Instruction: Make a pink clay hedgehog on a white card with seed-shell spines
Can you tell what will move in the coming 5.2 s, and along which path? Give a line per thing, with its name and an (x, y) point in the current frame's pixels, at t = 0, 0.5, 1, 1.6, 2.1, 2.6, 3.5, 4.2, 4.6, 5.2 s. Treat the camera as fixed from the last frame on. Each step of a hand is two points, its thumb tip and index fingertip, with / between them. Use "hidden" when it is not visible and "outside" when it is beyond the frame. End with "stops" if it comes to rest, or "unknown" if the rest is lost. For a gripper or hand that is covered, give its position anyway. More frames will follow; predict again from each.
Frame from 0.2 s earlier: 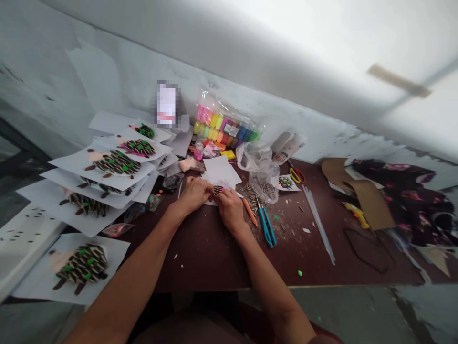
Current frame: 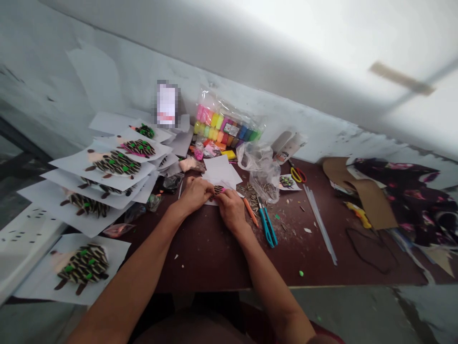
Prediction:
pink clay hedgehog with seed-shell spines: (220, 190) (218, 194) (212, 195) (211, 196) (216, 193) stops
left hand: (209, 192)/(214, 195) (211, 184)/(218, 179) (205, 184)/(214, 175) (205, 185)/(215, 177) (202, 187)/(214, 177) (203, 187)/(214, 180) (207, 189)/(215, 189) (208, 189)/(217, 191) (208, 188)/(217, 185) (206, 189)/(218, 186)
right hand: (217, 196)/(214, 198) (238, 191)/(233, 190) (211, 201)/(211, 186) (204, 203)/(211, 187) (200, 209)/(203, 191) (204, 205)/(210, 187) (218, 196)/(220, 185) (211, 200)/(214, 187) (225, 193)/(226, 182) (238, 192)/(236, 185)

